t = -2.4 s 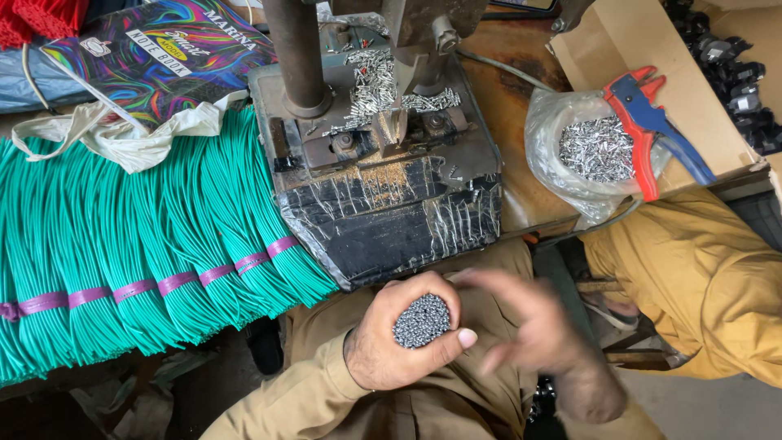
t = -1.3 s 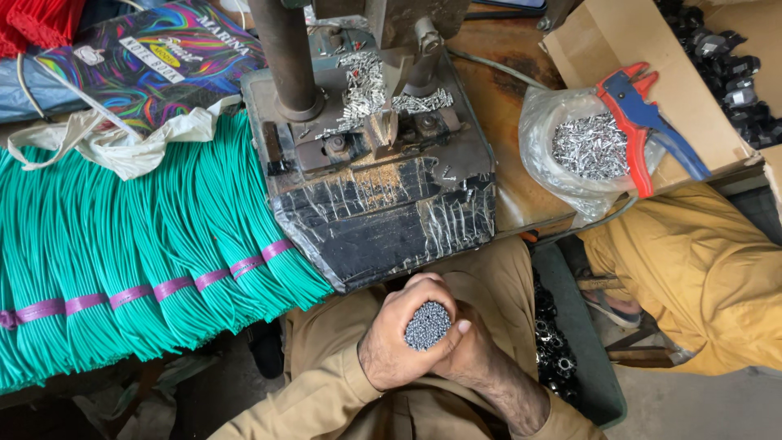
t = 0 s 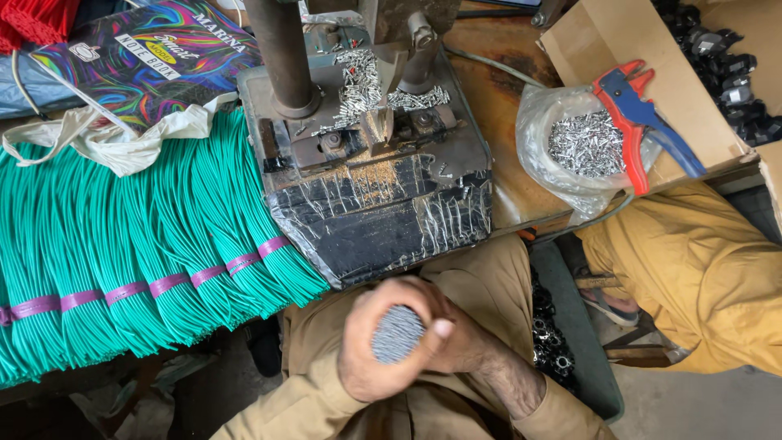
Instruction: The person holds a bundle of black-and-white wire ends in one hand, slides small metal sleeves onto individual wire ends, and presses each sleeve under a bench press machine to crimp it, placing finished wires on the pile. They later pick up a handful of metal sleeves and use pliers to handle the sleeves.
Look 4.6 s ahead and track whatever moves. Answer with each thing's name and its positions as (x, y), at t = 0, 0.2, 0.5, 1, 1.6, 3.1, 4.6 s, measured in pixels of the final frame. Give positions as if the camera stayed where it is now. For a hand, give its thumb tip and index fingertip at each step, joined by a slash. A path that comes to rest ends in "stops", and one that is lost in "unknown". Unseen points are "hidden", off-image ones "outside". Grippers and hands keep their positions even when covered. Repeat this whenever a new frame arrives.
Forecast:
bundle of black-and-white wires: (401, 334) (371, 321) (325, 321) (263, 323) (236, 239) (283, 238) (281, 234)
left hand: (446, 325)/(427, 319) (383, 295)/(361, 296) (279, 262)/(267, 273) (141, 291)/(146, 283) (289, 259)/(284, 196) (378, 253)/(375, 198) (376, 233)/(385, 198)
right hand: (401, 352)/(396, 307) (403, 342)/(392, 311) (393, 384)/(373, 366) (386, 363)/(372, 345) (353, 244)/(337, 223) (338, 236)/(354, 149) (375, 211)/(376, 151)

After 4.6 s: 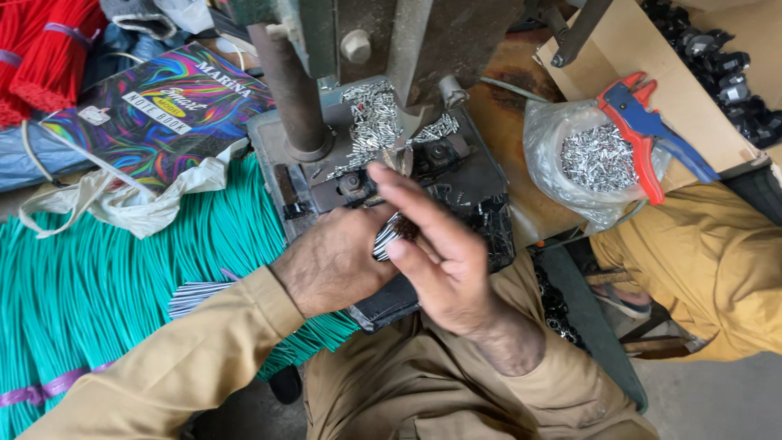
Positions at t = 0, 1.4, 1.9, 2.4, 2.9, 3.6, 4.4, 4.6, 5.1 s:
bundle of black-and-white wires: (299, 271) (324, 215) (332, 201) (338, 199) (346, 199) (348, 199) (343, 198) (345, 198) (349, 195)
handful of small metal sleeves: hidden (580, 152) (456, 210) (449, 201) stops
left hand: (394, 261)/(399, 225) (388, 196)/(383, 206) (386, 177)/(380, 185) (389, 179)/(386, 177) (395, 183)/(394, 181) (393, 175)/(398, 175) (392, 173)/(387, 179) (394, 180)/(392, 179) (393, 179)/(396, 179)
right hand: (397, 246)/(393, 186) (579, 155)/(573, 143) (471, 240)/(457, 223) (465, 238)/(464, 227) (465, 236)/(466, 230) (440, 165)/(438, 158) (438, 200)/(435, 183) (440, 234)/(436, 217) (452, 170)/(448, 165)

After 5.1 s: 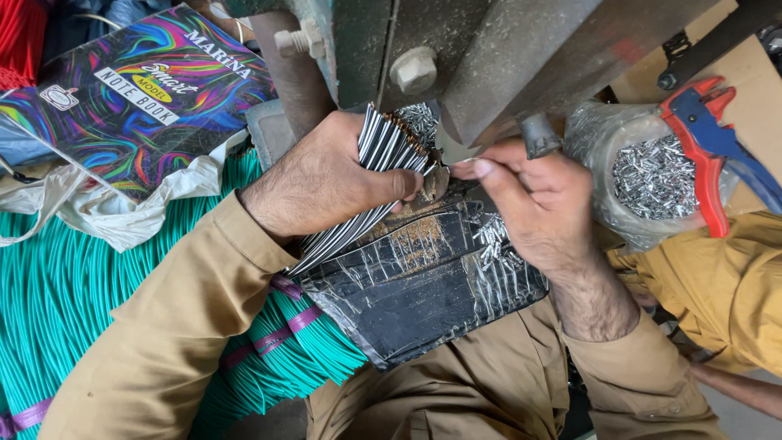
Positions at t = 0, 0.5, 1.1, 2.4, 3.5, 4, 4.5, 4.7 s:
left hand: (414, 186)/(417, 185) (415, 182)/(412, 181) (413, 189)/(413, 185) (412, 178)/(407, 177) (413, 180)/(416, 175) (411, 180)/(410, 176) stops
right hand: (479, 173)/(474, 167) (458, 171)/(461, 166) (486, 217)/(476, 206) (457, 168)/(458, 157) (473, 166)/(471, 159) (463, 162)/(459, 154) (459, 166)/(458, 162) (459, 170)/(458, 162)

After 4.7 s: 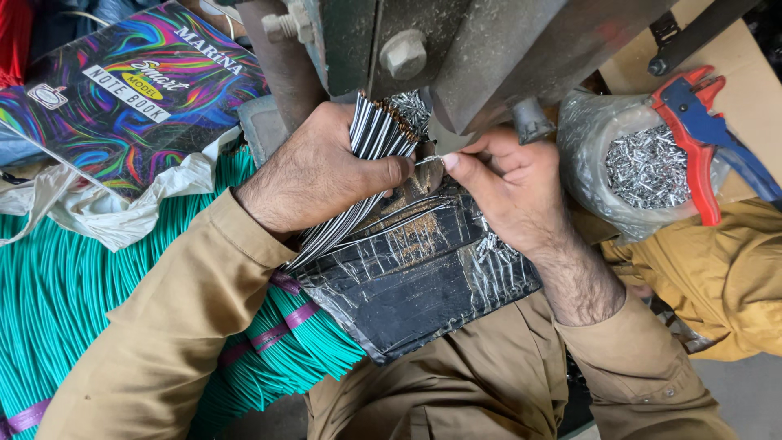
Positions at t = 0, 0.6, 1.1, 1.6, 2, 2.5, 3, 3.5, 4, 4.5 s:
small metal sleeve: hidden (483, 197) (501, 183) (497, 187) (499, 186) (503, 180) (503, 180) (504, 172) (442, 152) (437, 154)
right hand: (454, 164)/(452, 156) (492, 202)/(493, 191) (505, 190)/(512, 176) (502, 191)/(510, 183) (502, 190)/(515, 185) (509, 186)/(515, 177) (510, 183)/(515, 176) (510, 175)/(514, 166) (460, 153)/(460, 143) (455, 160)/(457, 156)

